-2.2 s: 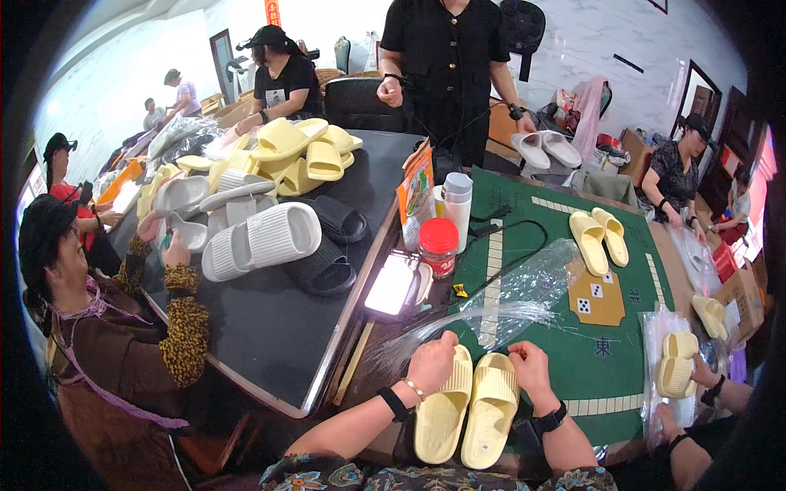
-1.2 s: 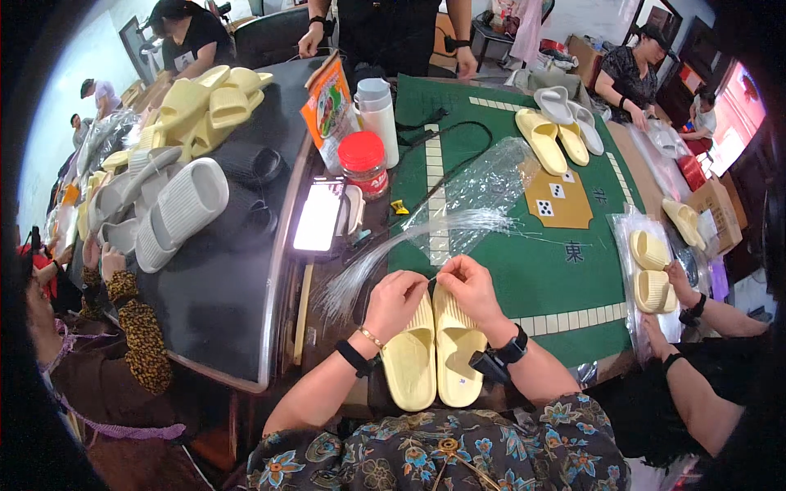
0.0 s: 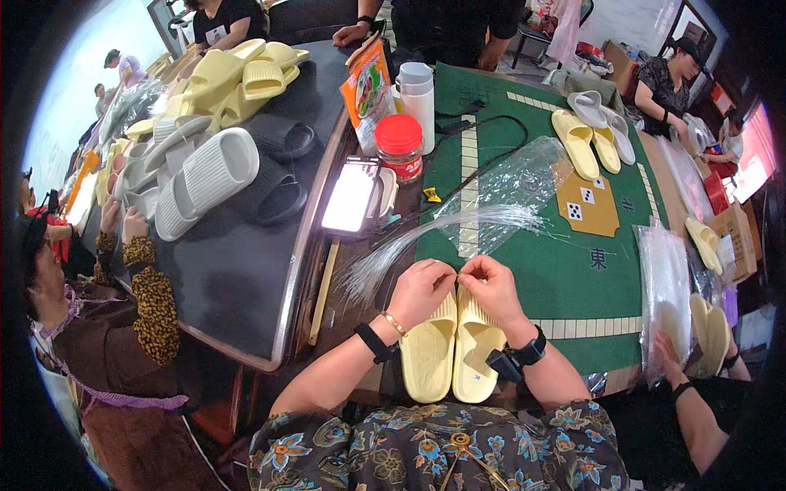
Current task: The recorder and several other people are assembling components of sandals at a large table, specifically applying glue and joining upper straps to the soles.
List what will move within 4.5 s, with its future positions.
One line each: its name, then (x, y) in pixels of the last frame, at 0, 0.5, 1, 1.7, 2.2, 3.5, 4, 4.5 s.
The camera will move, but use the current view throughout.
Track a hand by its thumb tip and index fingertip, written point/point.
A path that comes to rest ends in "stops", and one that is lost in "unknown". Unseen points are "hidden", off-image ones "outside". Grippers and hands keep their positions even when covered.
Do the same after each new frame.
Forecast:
yellow slide sandal: (429, 340) (430, 340) (432, 340) (433, 340) (433, 337) (570, 265) (621, 236) (621, 236)
yellow slide sandal: (478, 342) (479, 343) (482, 343) (479, 344) (480, 342) (619, 258) (618, 271) (618, 271)
light gray slide sandal: (188, 199) (188, 199) (188, 199) (188, 199) (188, 199) (173, 219) (371, 276) (436, 361)
light gray slide sandal: (224, 166) (224, 166) (224, 166) (224, 166) (224, 166) (214, 165) (272, 166) (504, 297)
left hand: (450, 277)/(448, 275) (450, 278)/(448, 277) (452, 282)/(450, 280) (453, 278)/(451, 277) (454, 281)/(450, 280) (212, 185)/(208, 190) (332, 306)/(302, 290) (416, 371)/(408, 318)
right hand: (462, 278)/(465, 275) (460, 281)/(459, 278) (463, 282)/(463, 278) (464, 275)/(464, 274) (463, 279)/(462, 279) (637, 257)/(637, 227) (569, 241)/(569, 218) (536, 262)/(531, 255)

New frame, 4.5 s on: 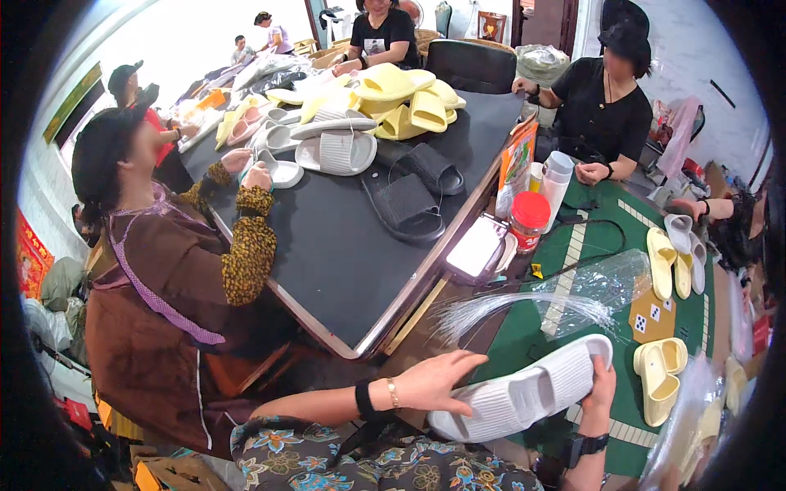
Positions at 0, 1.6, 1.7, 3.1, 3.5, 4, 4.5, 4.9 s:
light gray slide sandal: (481, 410) (498, 374) stops
light gray slide sandal: (562, 374) (540, 397) stops
left hand: (470, 409)/(484, 363) (478, 298)/(489, 272) (467, 275)/(479, 252) (453, 239)/(473, 226) (452, 248)/(470, 236) (442, 250)/(454, 235) (444, 241)/(457, 231) (383, 213)/(388, 194)
right hand: (596, 355)/(593, 348) (587, 360)/(581, 351) (589, 360)/(582, 352) (586, 365)/(578, 359) stops

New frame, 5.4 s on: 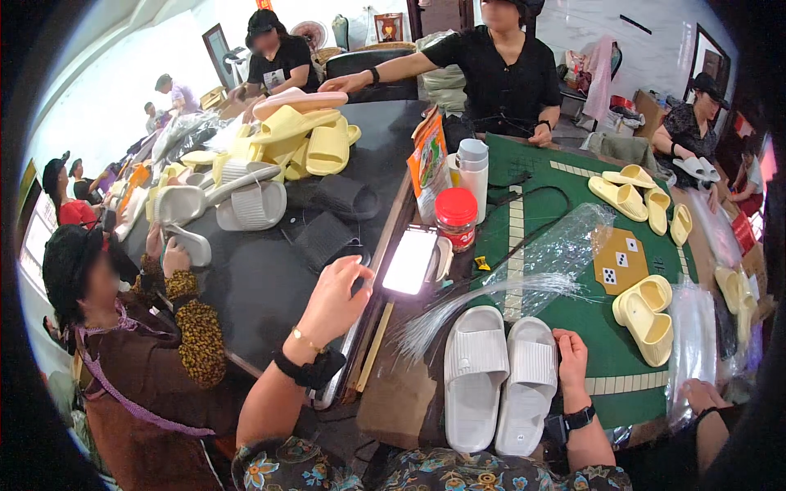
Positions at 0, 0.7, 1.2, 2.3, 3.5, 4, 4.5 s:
left hand: (367, 290)/(367, 273) (396, 258)/(406, 237) (434, 356)/(442, 331) (495, 318)/(479, 294) (485, 321)/(473, 292) (470, 319)/(461, 291) (475, 316)/(467, 286)
right hand: (565, 335)/(555, 335) (561, 335)/(552, 334) (560, 335)/(554, 331) (541, 287)/(543, 286) (554, 280)/(555, 280) (566, 263)/(562, 265) (585, 250)/(583, 254)

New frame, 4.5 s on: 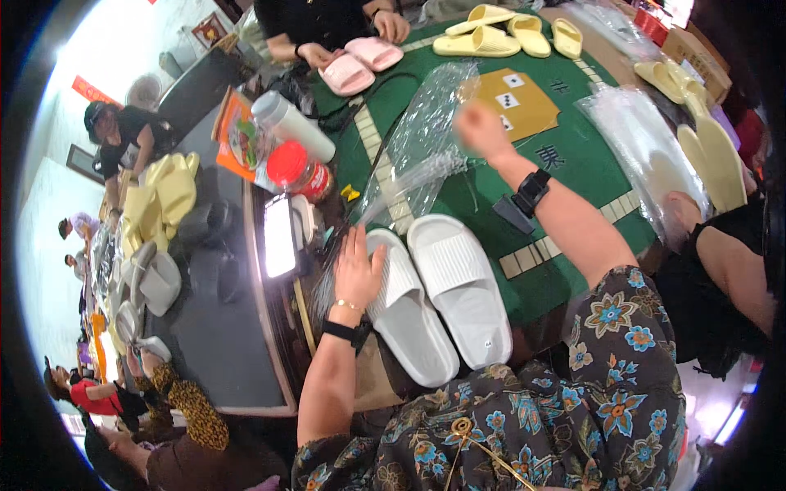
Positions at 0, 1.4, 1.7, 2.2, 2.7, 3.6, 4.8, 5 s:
thin clear plastic tie: (436, 153) (450, 151) (476, 121) (461, 156) (414, 309) (452, 362) (448, 319) (451, 323)
right hand: (458, 119)/(458, 124) (467, 109)/(469, 113) (504, 67)/(503, 74) (512, 100)/(510, 103) (463, 303)/(461, 299) (484, 374)/(485, 368) (469, 318)/(468, 314) (470, 320)/(469, 316)

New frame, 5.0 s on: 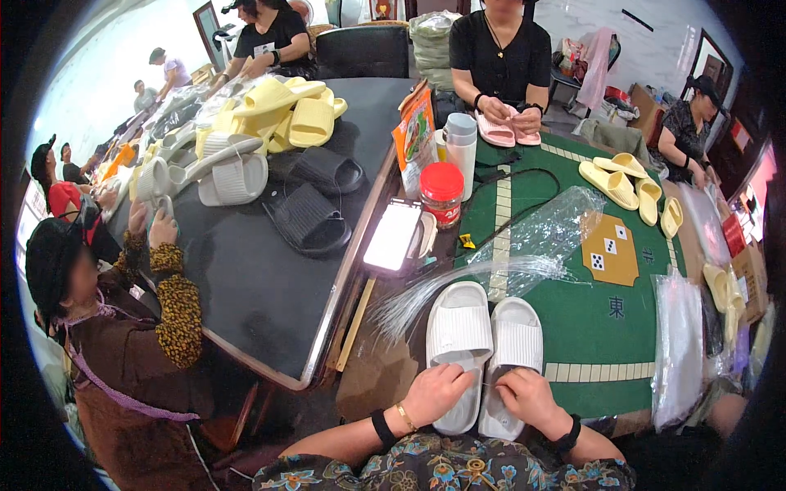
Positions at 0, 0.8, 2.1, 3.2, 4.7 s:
thin clear plastic tie: (486, 383) (479, 356) (501, 294) (485, 300) (492, 298)
left hand: (464, 386)/(470, 376) (434, 307)/(426, 305) (489, 302)/(486, 303) (477, 305)/(476, 298) (484, 307)/(483, 304)
right hand: (500, 389)/(502, 385) (506, 393)/(501, 377) (511, 298)/(511, 298) (491, 302)/(489, 293) (499, 303)/(494, 300)

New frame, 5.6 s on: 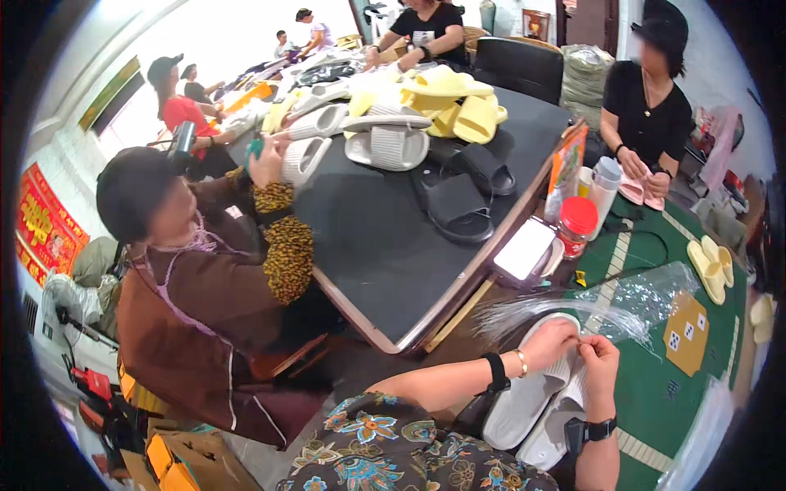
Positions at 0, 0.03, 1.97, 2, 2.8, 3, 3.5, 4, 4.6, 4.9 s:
light gray slide sandal: (527, 388) (527, 388) (524, 373) (523, 373) (615, 387) (667, 367) stops
light gray slide sandal: (561, 414) (562, 413) (570, 398) (570, 399) (649, 408) (666, 417) stops
light gray slide sandal: (317, 122) (317, 122) (357, 183) (355, 185) (569, 348) (570, 360) (564, 371) stops
light gray slide sandal: (302, 160) (302, 160) (386, 222) (386, 225) (515, 422) (590, 413) stops
left hand: (573, 341)/(571, 339) (573, 342)/(570, 340) (368, 194)/(362, 181) (371, 197)/(366, 184) (540, 376)/(546, 359) (576, 388)/(575, 363) (527, 223)/(526, 221) (524, 232)/(520, 227) (524, 241)/(516, 226) (527, 246)/(516, 227)
right hand: (583, 346)/(581, 342) (583, 345)/(581, 342) (538, 393)/(547, 405) (542, 393)/(549, 406) (635, 401)/(631, 418) (666, 413)/(662, 419) (640, 424)/(639, 421) stops

